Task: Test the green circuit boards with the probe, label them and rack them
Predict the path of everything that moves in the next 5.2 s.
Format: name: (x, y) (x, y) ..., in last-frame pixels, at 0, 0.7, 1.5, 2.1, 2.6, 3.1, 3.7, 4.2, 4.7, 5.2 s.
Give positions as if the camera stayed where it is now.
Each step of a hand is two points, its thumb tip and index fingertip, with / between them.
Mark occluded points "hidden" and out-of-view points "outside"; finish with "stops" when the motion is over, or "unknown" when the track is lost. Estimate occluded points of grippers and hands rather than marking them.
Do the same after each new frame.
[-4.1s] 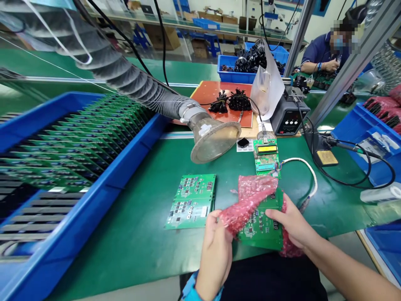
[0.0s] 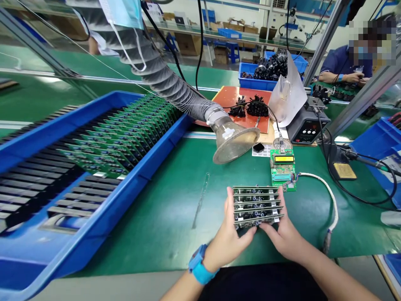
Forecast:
stack of green circuit boards: (256, 207) (277, 228) (275, 222) (294, 226) (298, 225) stops
green circuit board: hidden (279, 228) (277, 221) (296, 225) stops
test probe with white cable: (327, 242) (327, 242) (327, 242) (328, 238) (341, 204) (325, 187) (318, 190) (318, 190) (317, 191) (319, 194)
left hand: (254, 225)/(229, 187) (264, 244)/(270, 247) (268, 204)/(270, 205) (273, 217)/(265, 206) (283, 221)/(281, 190) (282, 228)/(282, 190) (281, 227)/(282, 189) (281, 227)/(282, 189) (281, 228)/(281, 189) (276, 220)/(300, 211)
right hand: (261, 224)/(280, 188) (280, 227)/(269, 218) (290, 243)/(283, 249) (323, 246)/(330, 249) (334, 207)/(337, 199) (313, 190)/(317, 185) (307, 196)/(308, 185) (307, 196)/(306, 186) (306, 196)/(306, 189) (309, 197)/(309, 188)

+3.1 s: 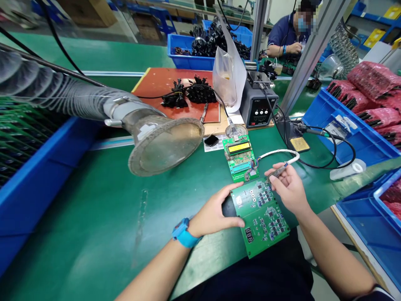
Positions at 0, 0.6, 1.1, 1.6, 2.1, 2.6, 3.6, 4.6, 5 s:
test probe with white cable: (279, 171) (273, 176) (272, 176) (273, 177) (275, 180) (276, 181) (276, 181) (289, 203) (286, 204)
left hand: (246, 226)/(244, 183) (246, 225)/(244, 183) (246, 225)/(243, 183) (246, 225)/(243, 183) (240, 219)/(263, 200) (245, 216)/(258, 200) (267, 257)/(274, 228) (244, 202)/(241, 185) (245, 202)/(241, 186)
right hand: (270, 176)/(274, 169) (266, 183)/(266, 172) (267, 184)/(264, 174) (266, 183)/(265, 176) (268, 184)/(267, 175) (268, 185)/(267, 176) (269, 185)/(267, 178) (282, 208)/(279, 195) (279, 210)/(275, 196)

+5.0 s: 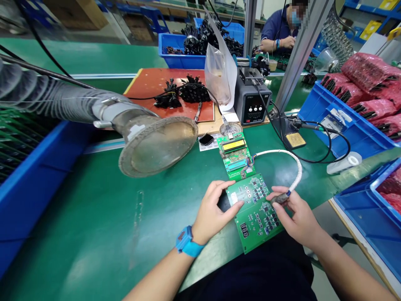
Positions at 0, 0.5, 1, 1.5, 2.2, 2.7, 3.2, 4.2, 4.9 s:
green circuit board: (254, 212) (254, 212) (254, 212) (254, 212) (254, 212) (254, 214) (162, 223) (169, 221) (169, 221)
green circuit board: hidden hidden hidden hidden hidden hidden (254, 212) (258, 206) (263, 212)
test probe with white cable: (280, 199) (281, 200) (281, 200) (282, 200) (282, 200) (287, 199) (290, 191) (295, 184) (276, 170)
left hand: (240, 199)/(236, 183) (240, 200)/(236, 184) (239, 200)/(234, 184) (239, 200)/(234, 184) (239, 199)/(234, 184) (235, 202)/(228, 184) (154, 202)/(151, 190) (270, 250)/(246, 190) (268, 238)/(266, 211)
right hand: (275, 206)/(270, 192) (277, 206)/(273, 194) (276, 206)/(273, 193) (277, 206)/(273, 193) (276, 205)/(274, 193) (281, 202)/(284, 182) (290, 190)/(292, 177) (292, 182)/(294, 172) (270, 175)/(270, 158)

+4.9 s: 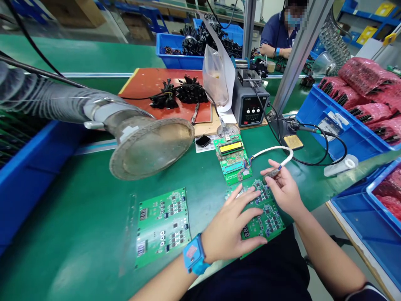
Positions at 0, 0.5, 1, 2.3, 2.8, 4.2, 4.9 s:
test probe with white cable: (273, 173) (270, 175) (272, 175) (273, 174) (272, 174) (282, 201) (286, 200)
left hand: (264, 242)/(263, 215) (263, 238)/(264, 213) (263, 237)/(263, 214) (267, 237)/(262, 199) (251, 216)/(256, 192) (247, 209)/(238, 182) (247, 208)/(239, 182)
right hand: (267, 177)/(267, 161) (264, 181)/(262, 164) (266, 180)/(265, 165) (267, 179)/(267, 163) (266, 179)/(265, 164) (275, 206)/(272, 191) (278, 205)/(278, 191)

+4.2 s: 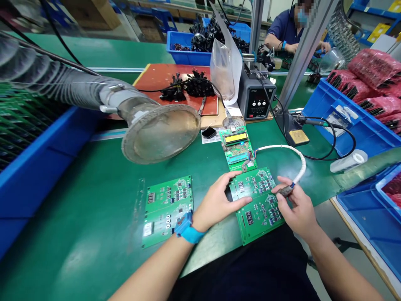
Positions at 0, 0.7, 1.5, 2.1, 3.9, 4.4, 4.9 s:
green circuit board: (257, 205) (257, 205) (257, 205) (257, 205) (155, 216) (159, 214) (163, 212)
test probe with white cable: (285, 191) (289, 191) (289, 191) (289, 191) (273, 167) stops
left hand: (250, 198)/(242, 173) (250, 198)/(243, 173) (250, 197)/(242, 172) (250, 198)/(242, 172) (157, 193)/(149, 182) unknown
right hand: (278, 197)/(276, 182) (281, 196)/(281, 182) (284, 195)/(282, 181) (283, 195)/(282, 182) (268, 171)/(266, 157) stops

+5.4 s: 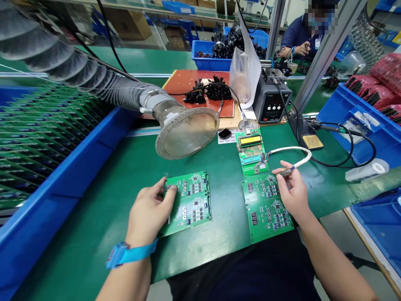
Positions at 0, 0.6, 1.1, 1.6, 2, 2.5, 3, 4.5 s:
green circuit board: (184, 202) (188, 202) (200, 203) stops
left hand: (174, 186)/(166, 179) (179, 185)/(171, 179) (229, 182)/(231, 175) (260, 204)/(270, 193) (257, 202)/(269, 194) (256, 202)/(269, 194) (256, 202)/(269, 194) (262, 207)/(272, 199)

